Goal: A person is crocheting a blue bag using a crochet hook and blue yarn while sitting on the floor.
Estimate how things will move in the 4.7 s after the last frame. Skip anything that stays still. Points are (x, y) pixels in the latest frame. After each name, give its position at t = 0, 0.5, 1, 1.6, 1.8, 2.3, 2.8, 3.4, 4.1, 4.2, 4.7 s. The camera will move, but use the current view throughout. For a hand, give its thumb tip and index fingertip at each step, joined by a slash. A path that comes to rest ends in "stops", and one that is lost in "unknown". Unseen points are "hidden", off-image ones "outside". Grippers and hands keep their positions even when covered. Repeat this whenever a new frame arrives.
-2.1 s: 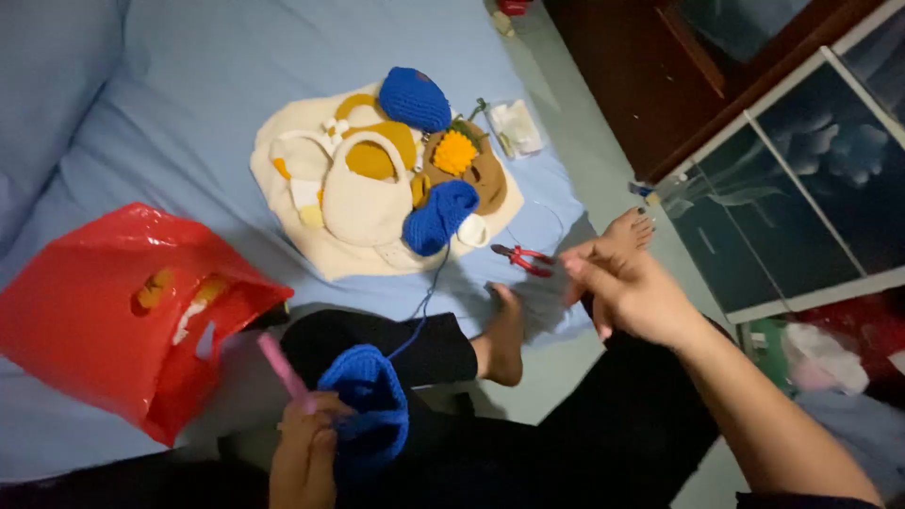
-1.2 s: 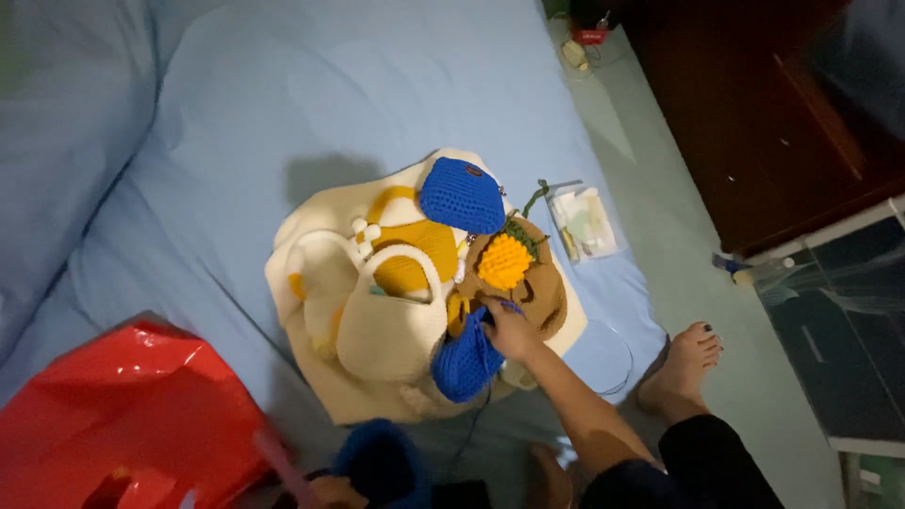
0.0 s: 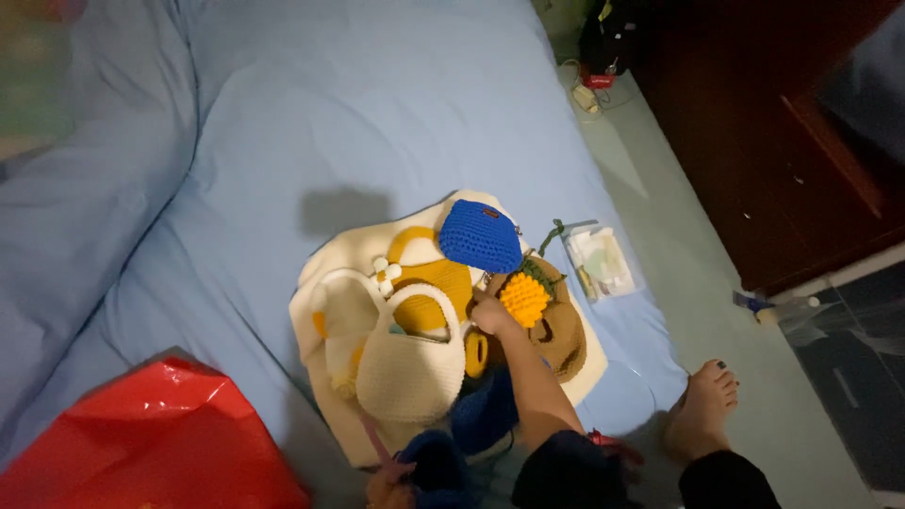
blue crochet bag in progress: (436, 469) (423, 464) (419, 463) (419, 478) (416, 486) outside outside outside outside outside outside
pink crochet hook: (378, 443) (364, 435) (400, 455) (373, 464) (369, 468) outside outside outside outside outside (289, 478)
yellow crochet hook: hidden hidden (494, 311) (510, 363) outside outside outside outside outside outside outside
left hand: (415, 463)/(408, 457) (395, 479)/(403, 460) (412, 474)/(408, 462) (398, 508)/(403, 493) outside/(402, 507) outside outside outside outside outside outside
right hand: (470, 310)/(468, 298) (464, 316)/(460, 301) (488, 281)/(484, 269) (518, 322)/(506, 309) (551, 307)/(550, 287) (621, 380)/(648, 369) (624, 433)/(656, 406) (615, 410)/(675, 388) (525, 392)/(538, 355) (516, 385)/(523, 342) (525, 357)/(525, 347)

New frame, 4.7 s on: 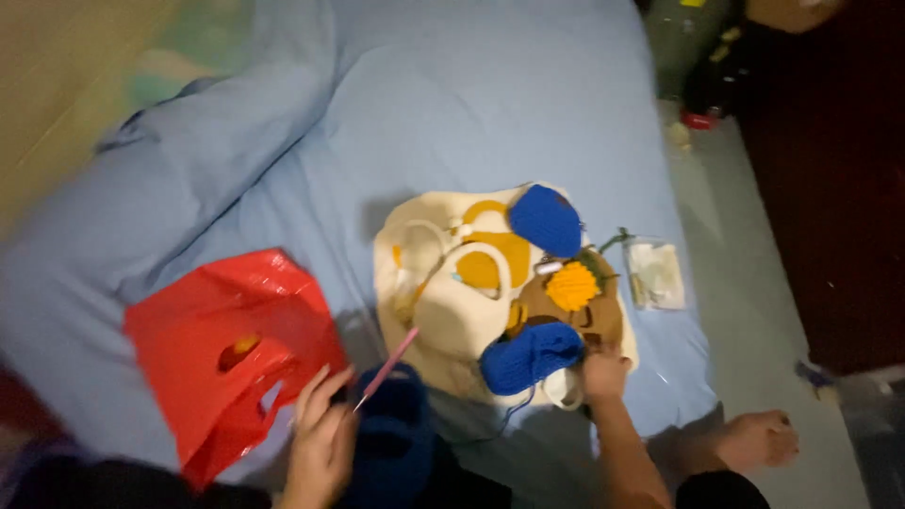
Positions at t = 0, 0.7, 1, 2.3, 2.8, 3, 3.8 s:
blue crochet bag in progress: (392, 428) (446, 458) (431, 468) (448, 472) (447, 478) stops
pink crochet hook: (386, 368) (481, 383) (480, 378) (486, 399) (480, 396) (477, 398) (480, 411)
yellow crochet hook: (590, 450) (552, 504) outside outside outside outside outside
left hand: (354, 421)/(361, 415) (444, 407)/(452, 430) (443, 405)/(444, 424) (444, 449)/(452, 446) (451, 458)/(456, 458) (448, 462)/(456, 466) (442, 474)/(443, 479)
right hand: (592, 359)/(594, 350) (553, 443)/(543, 421) (481, 490)/(465, 468) (486, 485)/(460, 459) (485, 501)/(467, 464) (488, 494)/(463, 466) (471, 481)/(466, 459)

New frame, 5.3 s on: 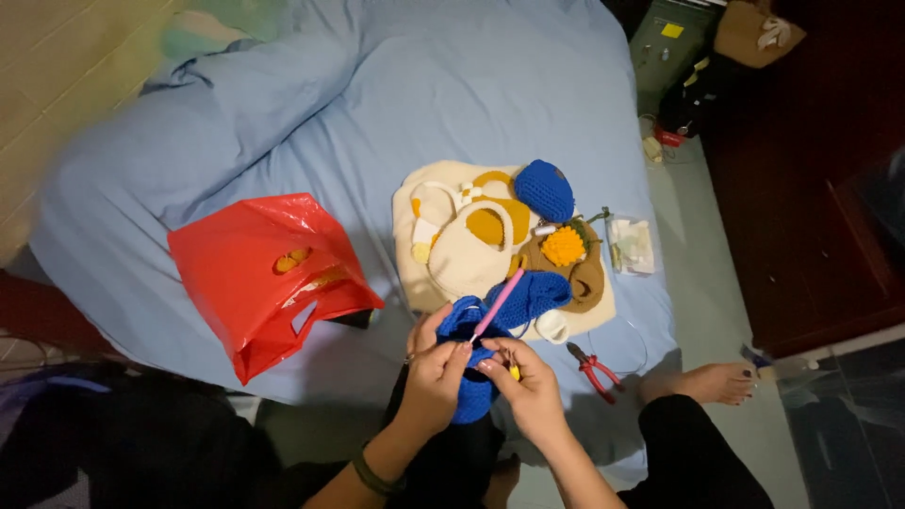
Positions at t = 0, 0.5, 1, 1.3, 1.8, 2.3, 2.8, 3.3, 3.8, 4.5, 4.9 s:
pink crochet hook: (496, 305) (516, 331) (463, 288) (452, 296) (442, 306) (457, 323) (458, 349) (448, 366) (446, 335) (444, 322) (449, 316)
yellow crochet hook: (513, 370) (508, 374) (510, 354) (480, 372) (483, 382) (486, 384) (489, 388) hidden hidden (487, 406) (503, 431)
left hand: (467, 353)/(470, 360) (471, 365)/(471, 373) (450, 340)/(460, 345) (453, 356)/(461, 363) (459, 365)/(464, 355) (472, 381)/(479, 376) (478, 390)/(480, 381) (478, 390)/(479, 390) (471, 387)/(472, 385) (470, 383)/(469, 377) (471, 376)/(467, 383)
right hand: (486, 367)/(484, 346) (484, 376)/(485, 363) (513, 368)/(512, 347) (485, 393)/(479, 351) (487, 404)/(478, 363) (492, 400)/(476, 371) (490, 401)/(476, 378) (486, 404)/(478, 381) (491, 403)/(481, 386) (494, 402)/(484, 382) (501, 391)/(491, 376)

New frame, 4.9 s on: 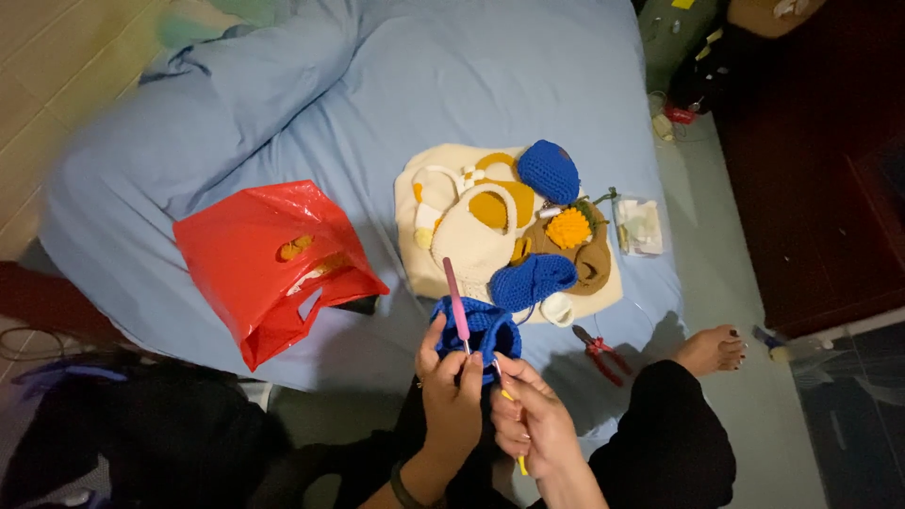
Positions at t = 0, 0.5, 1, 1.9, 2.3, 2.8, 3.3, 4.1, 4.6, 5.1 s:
blue crochet bag in progress: (478, 339) (483, 345) (479, 353) (489, 343) (491, 356) (498, 357) (495, 368) stops
pink crochet hook: (457, 303) (467, 301) (454, 296) (479, 314) (508, 316) (497, 305) (518, 332) (541, 327) (541, 322) (548, 329)
yellow crochet hook: (512, 417) (504, 378) (511, 382) (525, 389) (541, 369) (519, 398) (542, 368) stops
left hand: (479, 363)/(476, 370) (478, 362)/(480, 373) (470, 357)/(473, 357) (490, 372)/(495, 376) (495, 369)/(497, 371) (486, 359)/(490, 360) (491, 359)/(494, 359) (498, 376)/(499, 380) (500, 376)/(499, 382) (501, 375)/(501, 368)
right hand: (510, 378)/(499, 362) (508, 375)/(494, 360) (519, 388)/(509, 365) (505, 382)/(508, 373) (523, 377)/(523, 374) (501, 387)/(496, 386) (515, 375)/(508, 347) (519, 375)/(521, 371) stops

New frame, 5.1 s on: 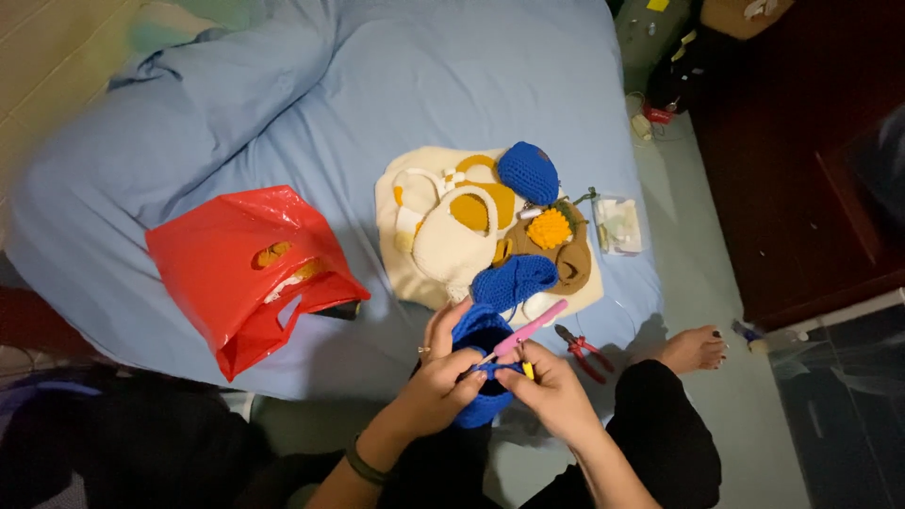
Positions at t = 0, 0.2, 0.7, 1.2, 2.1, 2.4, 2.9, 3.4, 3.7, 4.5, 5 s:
blue crochet bag in progress: (481, 368) (481, 369) (483, 370) (483, 369) (486, 370) (488, 369) (491, 359) (498, 364) (511, 367) (517, 363) (500, 371)
pink crochet hook: (526, 331) (530, 335) (526, 334) (523, 331) (538, 339) (545, 343) (510, 307) (556, 397) (566, 346) (577, 335) (567, 315)
yellow crochet hook: (527, 369) (529, 370) (527, 384) (530, 380) (532, 372) (536, 369) (563, 381) (557, 404) (564, 403) (556, 382) (561, 352)
left hand: (480, 378)/(480, 371) (482, 380)/(483, 371) (481, 375)/(478, 370) (482, 377)/(480, 376) (486, 376)/(488, 384) (489, 374)/(490, 379) (479, 363)/(484, 365) (495, 386)/(506, 372) (505, 367)/(514, 368) (520, 360)/(518, 363) (512, 324)/(508, 350)
right hand: (505, 378)/(500, 372) (504, 380)/(498, 371) (499, 380)/(498, 363) (503, 382)/(497, 371) (510, 379)/(504, 365) (506, 380)/(506, 367) (529, 393)/(530, 350) (524, 390)/(530, 374) (530, 384)/(541, 374) (536, 373)/(546, 359) (531, 356)/(534, 333)

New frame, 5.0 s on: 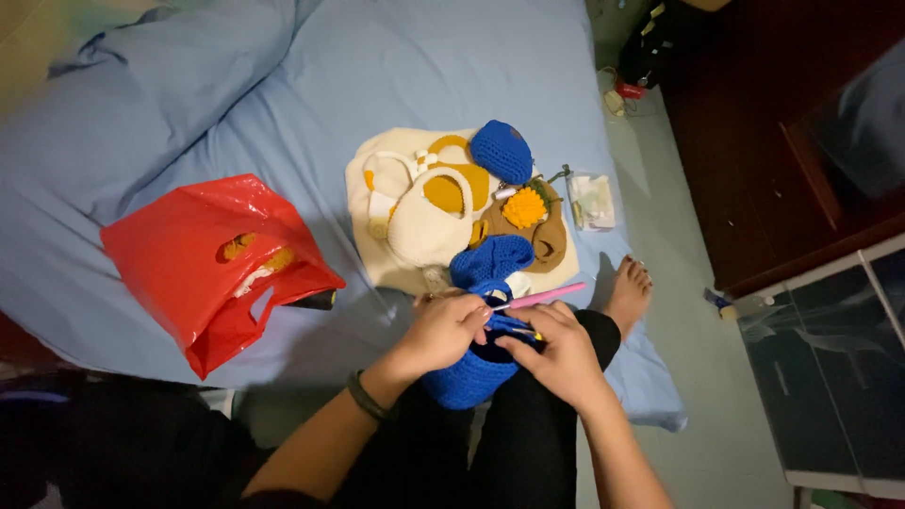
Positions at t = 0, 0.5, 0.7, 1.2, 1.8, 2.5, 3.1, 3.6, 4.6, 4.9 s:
pink crochet hook: (539, 297) (520, 306) (514, 324) (512, 357) (514, 346) (550, 364) (540, 336) (546, 358) stops
yellow crochet hook: (533, 334) (538, 343) (541, 347) (546, 357) (550, 351) (555, 376) (551, 367) stops
left hand: (485, 309)/(482, 335) (482, 307)/(472, 329) (485, 327)/(474, 349) (493, 339)/(485, 358) (501, 368)/(499, 352) (508, 353)/(502, 352) (508, 353)/(502, 336) (444, 271)/(450, 277) (479, 342)/(484, 331) (485, 347)/(489, 335)
right hand: (504, 339)/(506, 317) (552, 298)/(538, 281) (522, 324)/(509, 306) (517, 371)/(518, 368) (527, 362)/(513, 349) (579, 383)/(584, 386) (519, 366)/(522, 333) (516, 336)/(511, 331) (514, 344)/(504, 341) (511, 345)/(501, 345)

